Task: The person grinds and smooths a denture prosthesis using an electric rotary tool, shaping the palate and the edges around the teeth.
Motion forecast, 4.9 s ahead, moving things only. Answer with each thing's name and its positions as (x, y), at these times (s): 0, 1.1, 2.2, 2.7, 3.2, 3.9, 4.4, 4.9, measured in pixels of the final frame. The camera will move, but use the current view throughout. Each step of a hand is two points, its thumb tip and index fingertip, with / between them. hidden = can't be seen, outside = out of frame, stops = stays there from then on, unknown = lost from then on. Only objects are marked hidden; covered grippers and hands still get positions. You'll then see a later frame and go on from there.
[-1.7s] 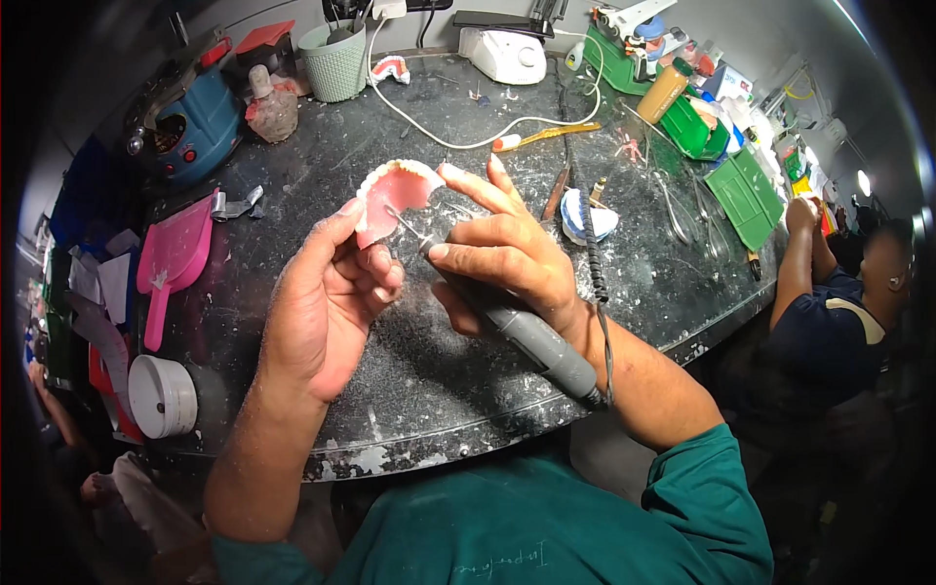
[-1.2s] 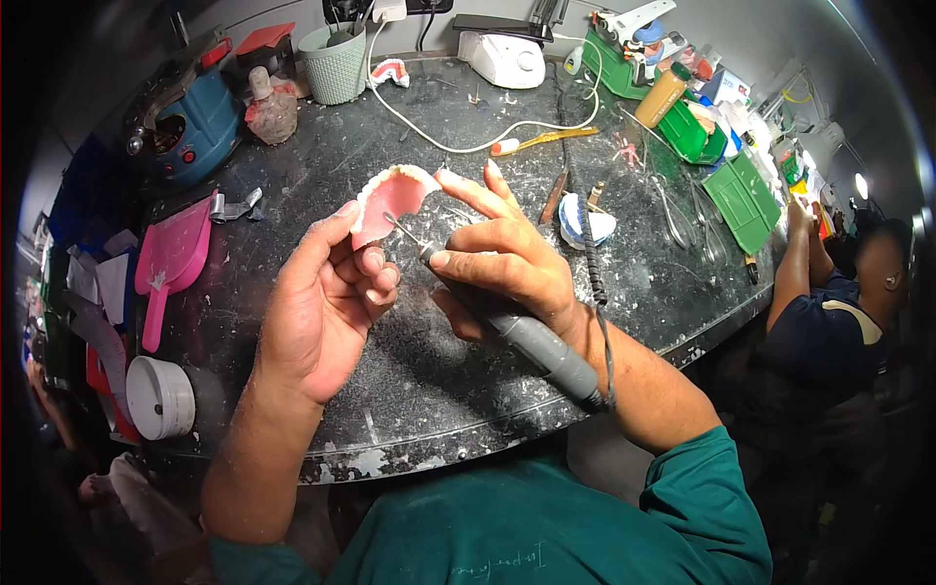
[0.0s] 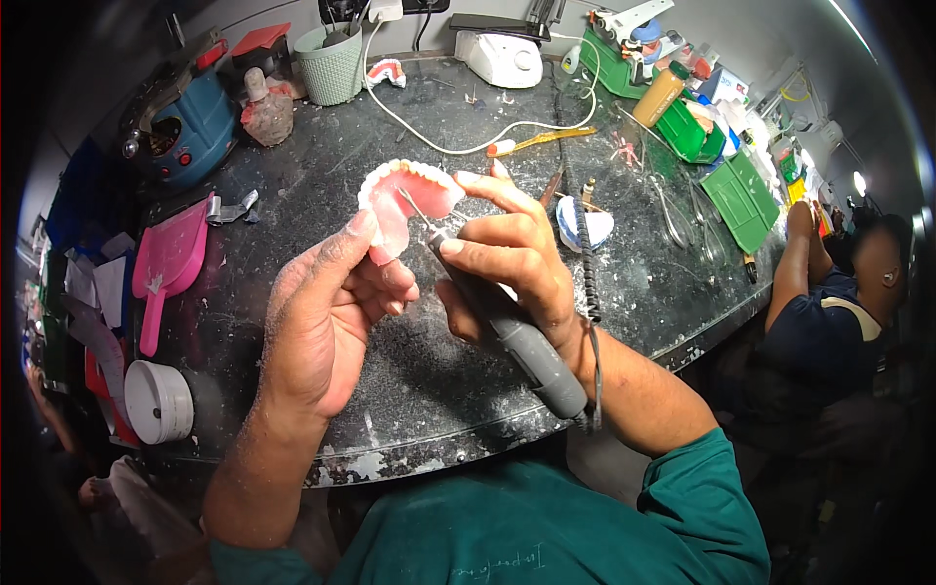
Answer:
gray electric rotary tool: (510, 331) (515, 331) (521, 327) (505, 339) (511, 333) (515, 341) (515, 344) (524, 344)
left hand: (345, 219)/(379, 247) (365, 227)/(396, 261) (363, 227)/(395, 260) (339, 220)/(375, 249) (350, 224)/(385, 256) (329, 216)/(368, 249) (326, 213)/(353, 248) (328, 214)/(354, 245)
right hand: (436, 295)/(433, 254) (433, 284)/(440, 252) (437, 279)/(438, 248) (438, 293)/(430, 266) (439, 286)/(435, 256) (441, 294)/(436, 269) (444, 312)/(434, 280) (442, 325)/(434, 280)

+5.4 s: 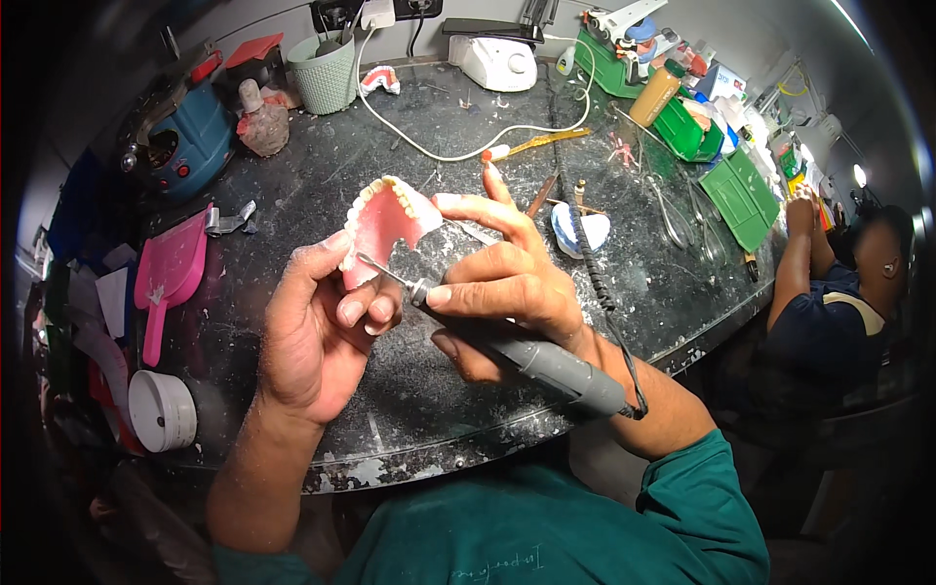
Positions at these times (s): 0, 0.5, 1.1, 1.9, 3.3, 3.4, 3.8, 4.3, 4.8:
pink upper denture: (383, 219) (387, 222) (388, 220) (395, 220) (409, 217) stops
left hand: (324, 229)/(354, 261) (326, 231)/(351, 279) (324, 230)/(345, 282) (330, 235)/(356, 284) (340, 243)/(387, 282) (337, 241)/(384, 281) (331, 239)/(375, 275) (333, 237)/(374, 279) (339, 242)/(370, 284)
right hand: (434, 330)/(431, 295) (434, 328)/(436, 299) (440, 333)/(436, 300) (437, 321)/(444, 293) (439, 299)/(450, 271) (438, 299)/(452, 270) (439, 297)/(452, 271) (441, 306)/(451, 280) (440, 305)/(454, 278)

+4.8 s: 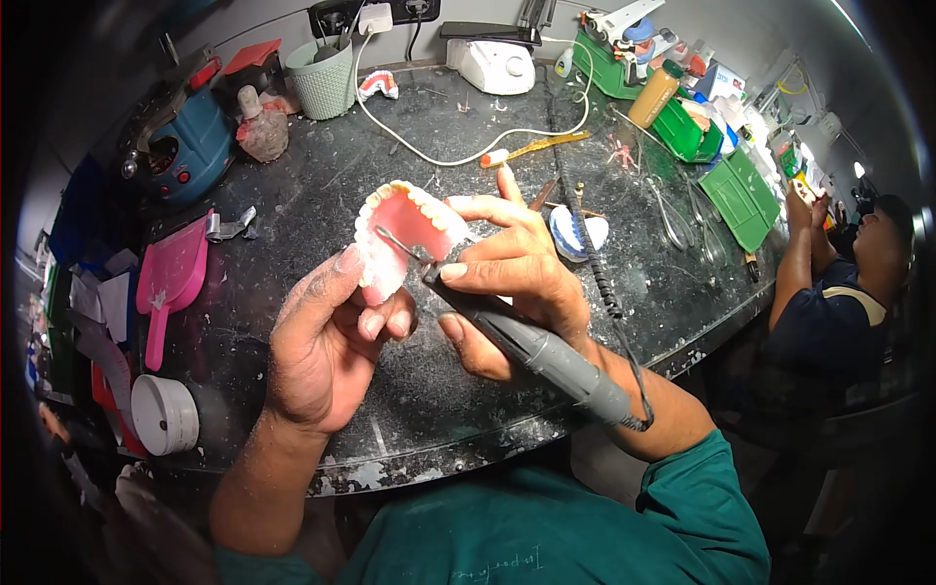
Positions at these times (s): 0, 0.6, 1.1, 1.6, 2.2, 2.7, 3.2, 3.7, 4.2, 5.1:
gray electric rotary tool: (528, 347) (528, 347) (531, 344) (535, 344) (541, 339) (534, 341) (534, 343) (538, 340) (543, 326) (547, 322)
right hand: (436, 310)/(448, 284) (439, 310)/(444, 282) (437, 313)/(448, 282) (444, 315)/(452, 283) (451, 324)/(453, 281) (446, 323)/(453, 283) (444, 316)/(456, 280) (444, 313)/(455, 274) (458, 322)/(459, 277) (470, 316)/(467, 272)

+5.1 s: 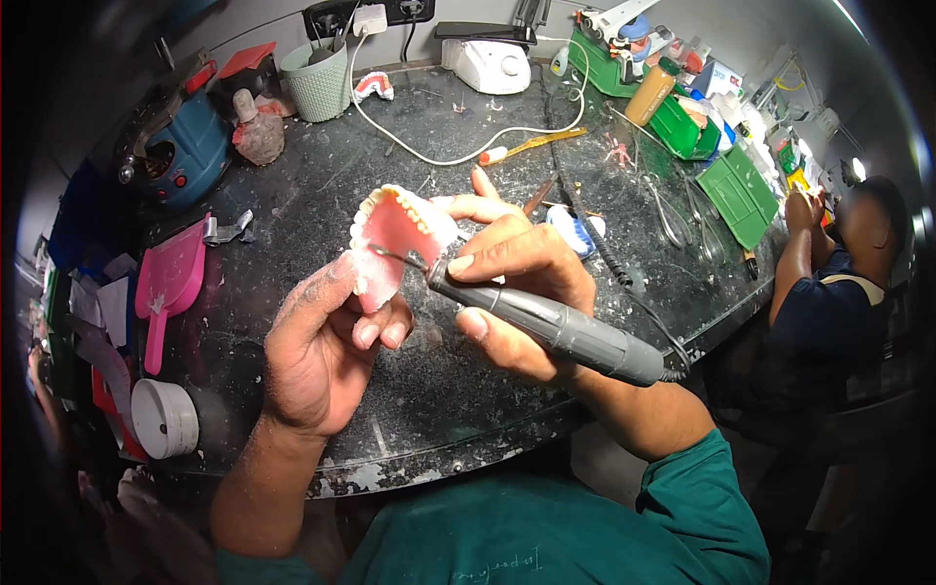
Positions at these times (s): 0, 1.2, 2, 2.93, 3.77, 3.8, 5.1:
pink upper denture: (390, 234) (384, 234) (360, 211) (401, 257) (414, 226) (411, 228) (415, 236)
gray electric rotary tool: (546, 323) (553, 326) (614, 302) (575, 284) (591, 284) (589, 286) (568, 279)
left hand: (332, 254)/(368, 292) (327, 255)/(366, 285) (311, 237)/(349, 251) (399, 325)/(398, 313) (397, 299)/(359, 232) (399, 301)/(355, 233) (347, 260)/(384, 251)
right hand: (468, 317)/(465, 273) (475, 342)/(468, 294) (573, 306)/(552, 238) (463, 272)/(503, 188) (476, 238)/(532, 178) (476, 237)/(527, 180) (451, 259)/(472, 190)

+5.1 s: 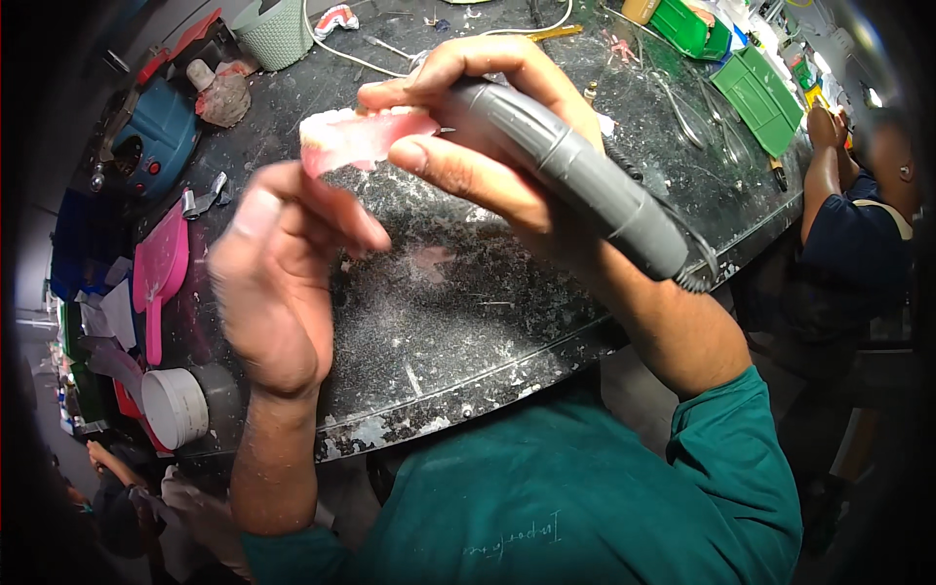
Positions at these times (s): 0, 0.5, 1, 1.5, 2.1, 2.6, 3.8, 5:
pink upper denture: (358, 140) (316, 192) (290, 208) (286, 210) (285, 214) (283, 224) (288, 236) (292, 239)
gray electric rotary tool: (563, 165) (552, 206) (517, 310) (508, 328) (502, 336) (506, 339) stops
left hand: (283, 186)/(334, 169) (338, 212)/(264, 149) (308, 224)/(238, 178) (311, 258)/(239, 188) (306, 278)/(240, 193) (299, 302)/(237, 182) (290, 236)/(256, 181) (291, 221)/(259, 182)
right hand: (404, 157)/(420, 73) (429, 187)/(418, 99) (412, 281)/(380, 235) (402, 275)/(375, 266) (407, 277)/(372, 282) (402, 284)/(369, 286) (400, 295)/(370, 300) (398, 302)/(370, 301)

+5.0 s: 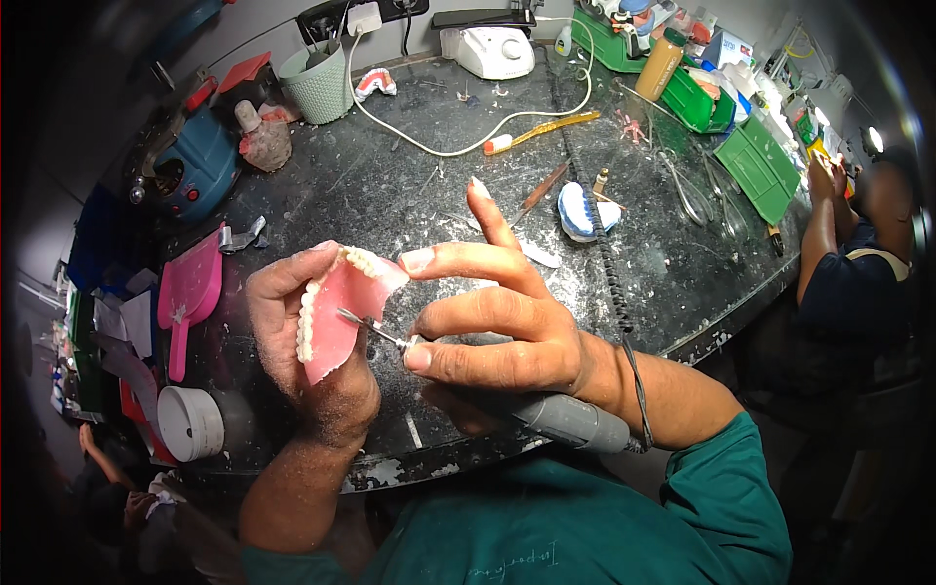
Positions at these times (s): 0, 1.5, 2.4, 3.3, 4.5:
gray electric rotary tool: (522, 402) (537, 423) (532, 405) (536, 402) (522, 391)
left hand: (344, 288)/(314, 248) (352, 315)/(300, 243) unknown
right hand: (428, 364)/(411, 364) (453, 398)/(436, 400) (446, 401)/(425, 371) (448, 400)/(429, 373) (439, 410)/(412, 349)

